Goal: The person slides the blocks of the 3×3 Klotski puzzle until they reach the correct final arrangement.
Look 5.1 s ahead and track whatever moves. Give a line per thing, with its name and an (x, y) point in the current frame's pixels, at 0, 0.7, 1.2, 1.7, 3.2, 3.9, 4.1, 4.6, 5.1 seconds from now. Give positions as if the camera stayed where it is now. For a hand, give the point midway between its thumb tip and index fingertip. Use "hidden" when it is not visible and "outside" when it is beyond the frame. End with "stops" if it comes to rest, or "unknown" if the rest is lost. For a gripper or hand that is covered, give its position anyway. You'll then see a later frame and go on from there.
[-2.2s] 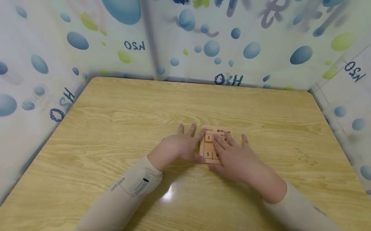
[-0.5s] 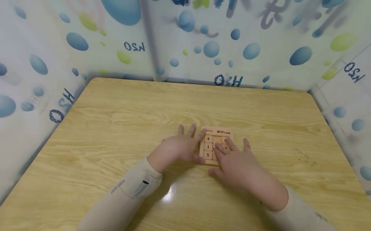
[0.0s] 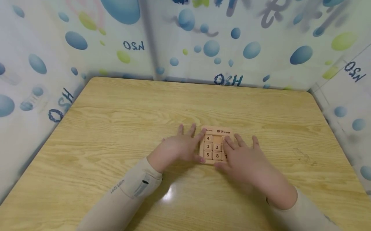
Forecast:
wooden number 3 tile: (226, 148) (226, 147) (226, 140) (226, 140) (226, 147) hidden hidden hidden hidden
wooden number 4 tile: (208, 138) (208, 138) (208, 138) (208, 138) (208, 138) (208, 138) (208, 138) (209, 139) (218, 139)
wooden number 6 tile: (225, 139) (218, 139) (218, 139) (218, 139) (218, 139) (218, 139) (219, 139) (223, 139) (226, 140)

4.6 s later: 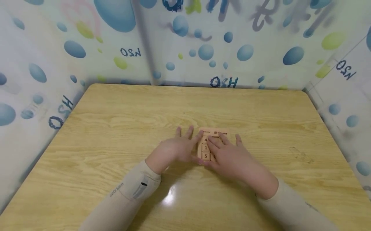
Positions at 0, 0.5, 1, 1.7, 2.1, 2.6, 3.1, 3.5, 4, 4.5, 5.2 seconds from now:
wooden number 1 tile: (206, 148) (206, 146) (205, 139) stops
wooden number 2 tile: (214, 148) (215, 148) (215, 148) (206, 148) stops
wooden number 3 tile: hidden hidden hidden hidden hidden hidden hidden hidden (223, 148) (223, 148) (223, 141)
wooden number 4 tile: (206, 140) (214, 140) (214, 140) (214, 140) (214, 140) (214, 140) (215, 140) (214, 140) (214, 148) stops
right hand: (203, 151) (198, 156) (206, 158) (202, 158) (210, 151) (210, 151) (210, 151) (211, 150) (215, 151) (212, 158) (208, 158)

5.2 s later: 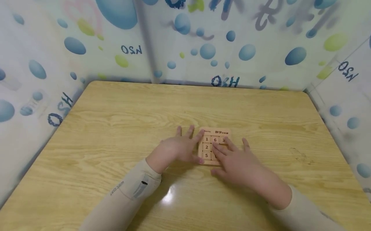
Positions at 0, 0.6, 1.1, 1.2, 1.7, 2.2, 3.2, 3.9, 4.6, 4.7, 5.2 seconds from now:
wooden number 2 tile: (206, 147) (206, 147) (206, 147) (206, 147) (206, 147) (206, 147) (208, 148) (208, 140) (210, 140) (217, 140) (218, 145)
wooden number 4 tile: (215, 148) (223, 148) hidden hidden hidden hidden hidden hidden hidden hidden hidden
wooden number 6 tile: (215, 140) (215, 140) (217, 140) (216, 141) (216, 147) (216, 147) (217, 149) (209, 148) (208, 148) (208, 148) (210, 140)
right hand: (209, 158) (210, 160) (209, 149) unknown

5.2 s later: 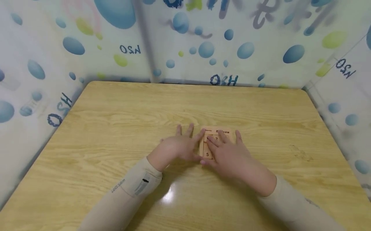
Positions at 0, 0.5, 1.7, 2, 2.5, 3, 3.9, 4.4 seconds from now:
wooden number 1 tile: hidden (210, 146) (208, 137) stops
wooden number 5 tile: (208, 155) (208, 155) (208, 155) (208, 155) (208, 155) (208, 154) (208, 145) (208, 145)
wooden number 6 tile: (208, 139) (216, 138) stops
right hand: (201, 152) (201, 155) (201, 149) (215, 147) (211, 151) (202, 172) (211, 163) (201, 165)

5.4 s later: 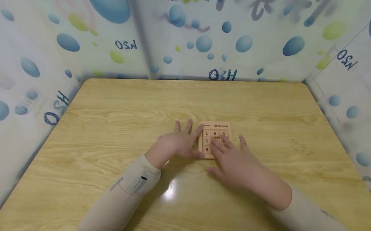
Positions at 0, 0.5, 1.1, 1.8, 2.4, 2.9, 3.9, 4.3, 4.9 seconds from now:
wooden number 4 tile: (224, 141) (216, 142) (215, 141) (215, 141) (215, 141) (215, 141) (215, 141) (215, 140) (206, 141)
wooden number 5 tile: (206, 141) (206, 141) (206, 141) (206, 141) (206, 141) (206, 141) (207, 143) (207, 150) (207, 150)
wooden number 8 tile: (207, 150) (207, 150) (207, 150) (207, 150) (207, 148) (215, 150) (214, 149) (214, 149) (215, 146)
right hand: (204, 156) (202, 153) (211, 156) (207, 162) (199, 162) (203, 163) (201, 156) (209, 155) (201, 155)

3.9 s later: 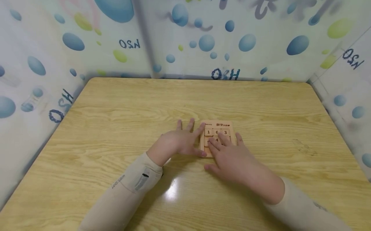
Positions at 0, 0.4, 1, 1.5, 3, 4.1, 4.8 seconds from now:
wooden number 4 tile: (217, 140) (217, 140) (208, 140) (208, 140) (209, 140) (208, 148) (208, 148)
wooden number 5 tile: (209, 142) (209, 148) (209, 148) (209, 148) (209, 148) (209, 148) (216, 145)
wooden number 8 tile: (216, 149) (216, 149) (216, 145) (217, 142) (217, 140) (216, 140) (208, 140)
right hand: (203, 155) (210, 154) (203, 154) (208, 156) (203, 154) (209, 152) (210, 160)

